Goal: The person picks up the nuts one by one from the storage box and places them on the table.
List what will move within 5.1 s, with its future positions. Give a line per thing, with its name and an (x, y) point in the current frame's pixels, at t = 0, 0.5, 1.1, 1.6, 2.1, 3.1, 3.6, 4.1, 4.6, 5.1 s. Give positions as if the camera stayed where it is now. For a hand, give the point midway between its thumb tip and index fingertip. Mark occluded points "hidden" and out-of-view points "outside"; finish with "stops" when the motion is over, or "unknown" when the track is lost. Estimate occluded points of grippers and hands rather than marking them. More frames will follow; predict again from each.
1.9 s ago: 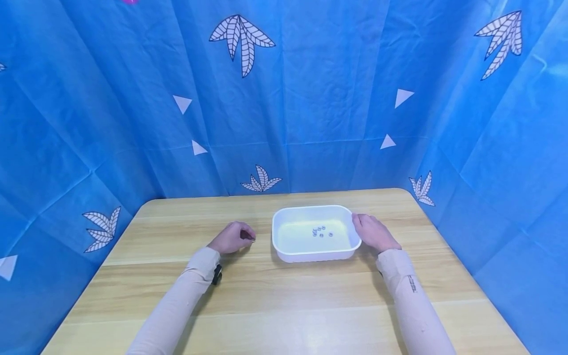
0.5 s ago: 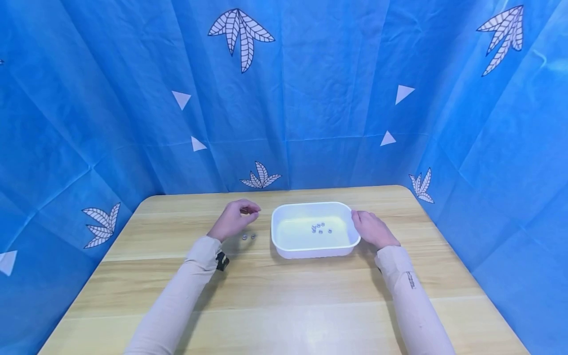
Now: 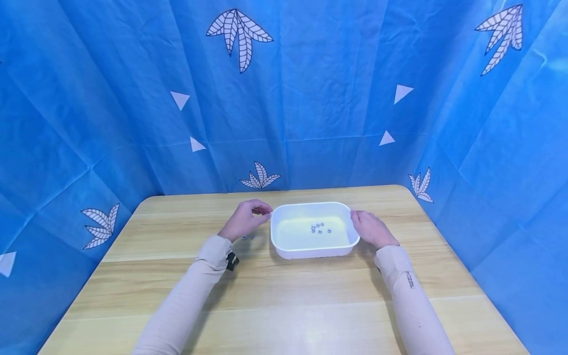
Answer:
left hand: (268, 214) (282, 217) (292, 223) (299, 229) (305, 231) (311, 234) (309, 238) (304, 239) (306, 238) (311, 234)

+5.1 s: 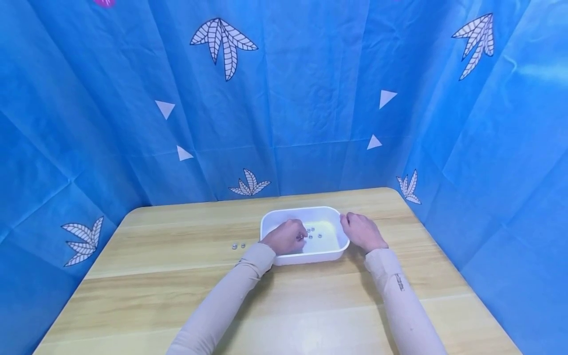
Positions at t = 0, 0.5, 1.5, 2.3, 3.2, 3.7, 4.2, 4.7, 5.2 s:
tiny silver hex nut: hidden hidden (300, 231) (283, 223) (255, 225) (247, 230) (246, 239) (249, 245) (251, 246)
left hand: (302, 240) (303, 239) (296, 233) (280, 225) (251, 226) (242, 232) (243, 241) (246, 245) (248, 247)

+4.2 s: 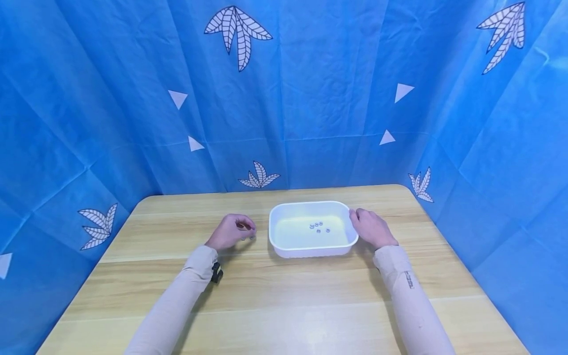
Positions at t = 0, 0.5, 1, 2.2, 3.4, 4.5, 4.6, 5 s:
left hand: (251, 232) (255, 237) (256, 238) (250, 202) (290, 212) (303, 223) (304, 224) (307, 227)

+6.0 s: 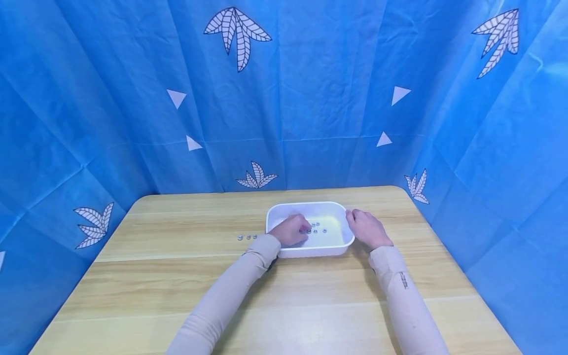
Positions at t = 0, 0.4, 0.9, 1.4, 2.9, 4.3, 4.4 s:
larger silver hex nut: (309, 230) hidden hidden hidden (282, 217) (237, 222) (235, 224)
left hand: (306, 235) (304, 238) (299, 240) (302, 238) (280, 219) (233, 223) (232, 225)

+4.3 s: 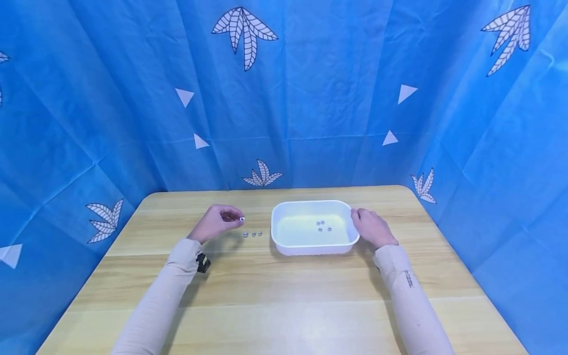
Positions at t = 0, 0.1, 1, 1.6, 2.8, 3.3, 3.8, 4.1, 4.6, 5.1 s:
larger silver hex nut: (242, 219) (240, 221) (239, 231) stops
left hand: (239, 220) (237, 222) (236, 234) (236, 236) (235, 229) (238, 216) (248, 217) (254, 218) (267, 216) (284, 219)

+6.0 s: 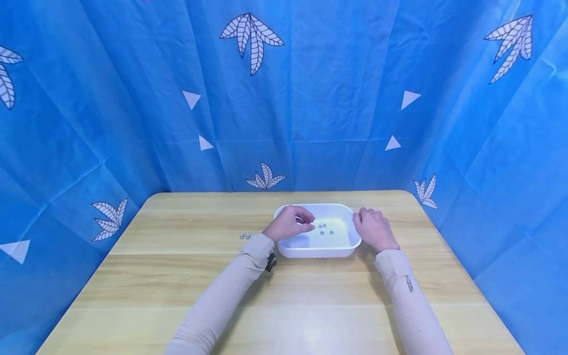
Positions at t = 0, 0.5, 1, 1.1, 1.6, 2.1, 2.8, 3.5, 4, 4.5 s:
left hand: (311, 225) (316, 229) (321, 231) (321, 232) (322, 236) (322, 240) (316, 244) (314, 240) stops

